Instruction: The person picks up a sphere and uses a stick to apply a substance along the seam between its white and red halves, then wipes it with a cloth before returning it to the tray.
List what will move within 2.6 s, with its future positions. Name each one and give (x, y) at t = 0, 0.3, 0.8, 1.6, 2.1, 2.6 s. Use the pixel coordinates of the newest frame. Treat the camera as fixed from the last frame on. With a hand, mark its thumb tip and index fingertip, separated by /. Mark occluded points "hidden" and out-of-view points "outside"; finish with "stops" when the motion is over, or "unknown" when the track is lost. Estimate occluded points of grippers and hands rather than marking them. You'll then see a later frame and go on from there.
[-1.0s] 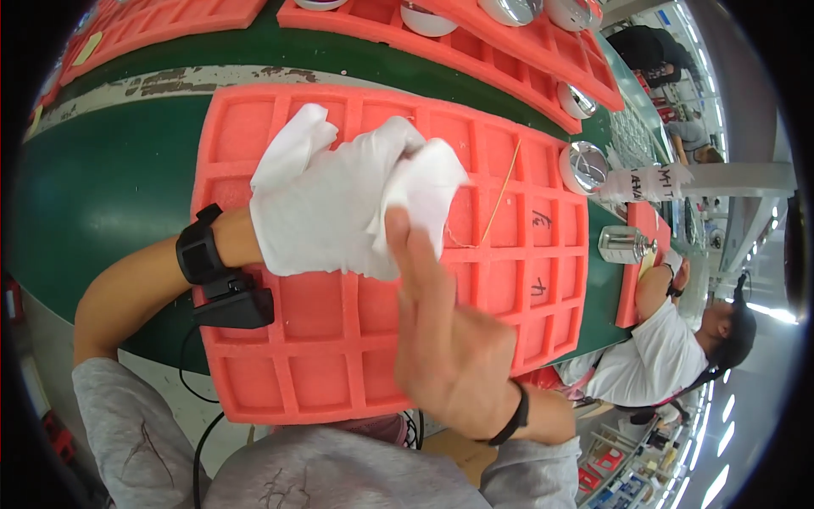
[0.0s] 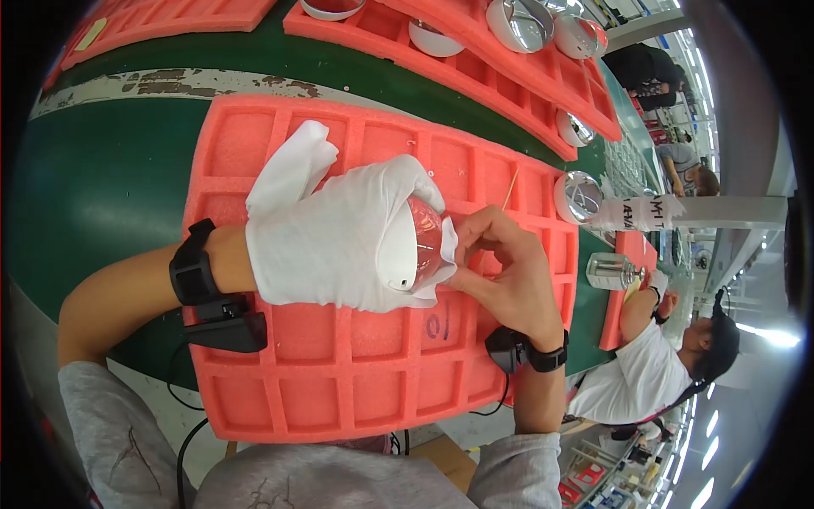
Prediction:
white and red sphere: (411, 244) (417, 231) (414, 227) (409, 221) (412, 234) hidden
white wiping cloth: (444, 257) (411, 257) (399, 253) (391, 270) (404, 268) (395, 239)
left hand: (410, 287)/(416, 206) (408, 282)/(417, 209) (410, 263)/(413, 222) (398, 279)/(413, 221) (392, 283)/(410, 220) (395, 270)/(413, 202)
right hand: (436, 285)/(457, 227) (409, 285)/(440, 207) (388, 236)/(417, 172) (394, 239)/(418, 177) (407, 255)/(425, 183) (404, 188)/(409, 156)

